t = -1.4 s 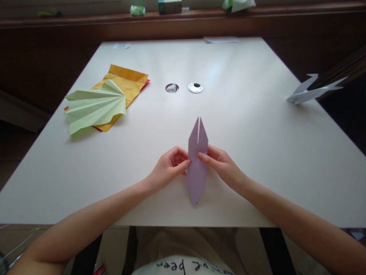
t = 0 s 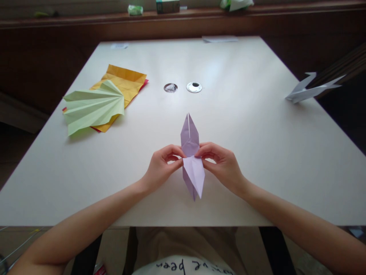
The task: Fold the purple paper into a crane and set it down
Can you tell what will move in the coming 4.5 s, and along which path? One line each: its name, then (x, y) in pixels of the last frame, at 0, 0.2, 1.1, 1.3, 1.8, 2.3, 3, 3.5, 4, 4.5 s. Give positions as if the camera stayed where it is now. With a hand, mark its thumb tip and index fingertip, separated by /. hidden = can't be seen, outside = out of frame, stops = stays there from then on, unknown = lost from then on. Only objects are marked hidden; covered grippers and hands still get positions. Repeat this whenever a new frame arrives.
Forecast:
purple origami paper: (192, 157) (192, 155) (190, 159) (190, 157) (192, 160) (191, 161) (189, 163) (190, 169) (189, 170) (186, 167)
left hand: (189, 160)/(185, 159) (188, 162)/(184, 160) (190, 160)/(185, 159) (189, 159)/(184, 159) (187, 154)/(181, 157) (188, 156)/(178, 158) (196, 166)/(193, 158) (197, 171)/(198, 162) (198, 173)/(199, 170) (194, 164)/(191, 161)
right hand: (196, 159)/(197, 158) (196, 159)/(196, 161) (194, 161)/(199, 161) (196, 159)/(199, 160) (198, 157)/(202, 159) (196, 158)/(201, 157) (196, 160)/(197, 150) (198, 158)/(200, 163) (198, 159)/(201, 166) (190, 165)/(202, 175)

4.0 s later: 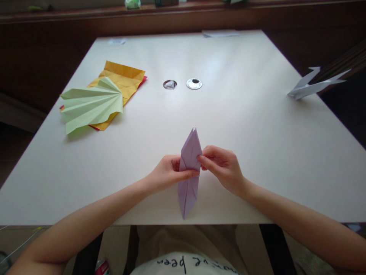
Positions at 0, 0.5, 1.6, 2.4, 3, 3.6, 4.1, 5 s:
purple origami paper: (189, 170) (186, 166) (192, 168) (192, 182) (189, 188) (189, 182) (192, 170) (196, 150)
left hand: (198, 173)/(200, 169) (195, 163)/(192, 160) (190, 159)/(188, 172) (185, 156)/(179, 178) (196, 169)/(190, 175) (186, 156)/(188, 164) unknown
right hand: (198, 158)/(202, 165) (191, 165)/(203, 174) (194, 163)/(196, 173) (193, 177)/(193, 185) (190, 186)/(207, 187) (191, 178)/(201, 186) (205, 159)/(202, 170) (199, 150)/(194, 146)

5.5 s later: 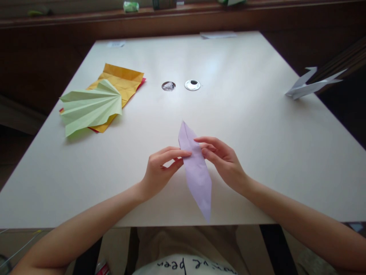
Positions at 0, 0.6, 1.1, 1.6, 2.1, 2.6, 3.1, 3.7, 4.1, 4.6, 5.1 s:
purple origami paper: (195, 164) (193, 161) (191, 148) (193, 142) (192, 144) (189, 148) (191, 148) (189, 144) (191, 143) (191, 146) (188, 143)
left hand: (184, 160)/(191, 155) (185, 162)/(189, 159) (187, 163)/(183, 163) (186, 159)/(181, 159) (186, 160)/(182, 154) (185, 153)/(179, 158) (191, 160)/(183, 151) (189, 158)/(180, 149) (190, 163)/(180, 137) (195, 167)/(184, 182) (192, 163)/(180, 179)
right hand: (202, 151)/(196, 141) (198, 159)/(198, 157) (197, 160)/(199, 162) (198, 157)/(202, 159) (196, 158)/(203, 163) (196, 155)/(202, 161) (195, 155)/(205, 161) (190, 165)/(189, 168) (192, 165)/(191, 169) (193, 167)/(193, 172) (194, 164)/(202, 176)

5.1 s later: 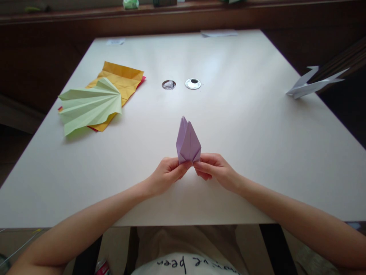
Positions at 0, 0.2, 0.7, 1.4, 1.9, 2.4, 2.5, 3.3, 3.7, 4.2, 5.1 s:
purple origami paper: (188, 143) (185, 150) (179, 153) (188, 161) (197, 170) (201, 173) (200, 173) (194, 167) (196, 174) (193, 168) (191, 165)
left hand: (192, 163)/(179, 178) (195, 170)/(185, 184) (194, 169)/(196, 161) (198, 173)/(197, 174) (197, 182)/(202, 183) (199, 181)/(205, 185) (198, 180)/(206, 183) (198, 176)/(204, 178) (184, 166)/(199, 164) (189, 166)/(196, 160) (186, 161)/(194, 156)
right hand: (194, 164)/(202, 175) (195, 169)/(200, 180) (192, 172)/(200, 182) (188, 182)/(183, 157) (184, 181)/(173, 170) (190, 177)/(176, 172) (191, 176)/(176, 173) (197, 166)/(181, 161) (191, 176)/(179, 170) (191, 173)/(184, 176) (195, 168)/(188, 171)

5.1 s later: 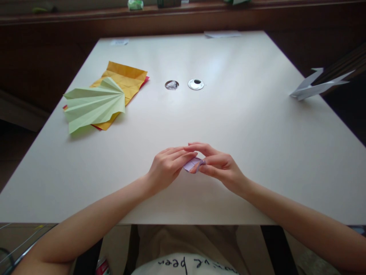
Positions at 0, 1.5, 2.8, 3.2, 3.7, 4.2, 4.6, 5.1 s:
purple origami paper: (194, 165) (195, 178) (188, 188) (189, 173) (190, 174) (192, 176) (195, 176) (194, 174)
left hand: (188, 161)/(196, 156) (203, 181)/(207, 190) (202, 175)/(207, 194) (199, 168)/(202, 178) (202, 172)/(207, 175) (202, 176)/(210, 184) (204, 184)/(214, 194) (204, 180)/(211, 189)
right hand: (198, 167)/(191, 170) (205, 165)/(201, 161) (202, 176)/(199, 172) (200, 164)/(195, 163) (202, 160)/(198, 161) (202, 159)/(199, 158) (199, 164)/(197, 164) (200, 156)/(198, 155)

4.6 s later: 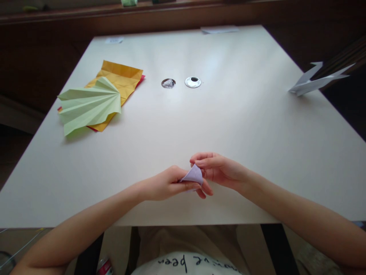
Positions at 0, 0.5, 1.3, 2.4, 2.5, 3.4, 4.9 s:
purple origami paper: (193, 176) (192, 174) (194, 176) (188, 179) (191, 179) (201, 173) (189, 154)
left hand: (202, 185)/(212, 195) (202, 181)/(210, 189) (201, 182)/(209, 192) (196, 171)/(201, 187) (196, 172)/(204, 186) (197, 170)/(210, 187) (192, 164)/(186, 184)
right hand: (196, 164)/(194, 164) (198, 156)/(196, 155) (196, 169)/(202, 176) (200, 171)/(198, 176) (203, 162)/(202, 171) (212, 140)/(215, 154) (193, 164)/(193, 177)

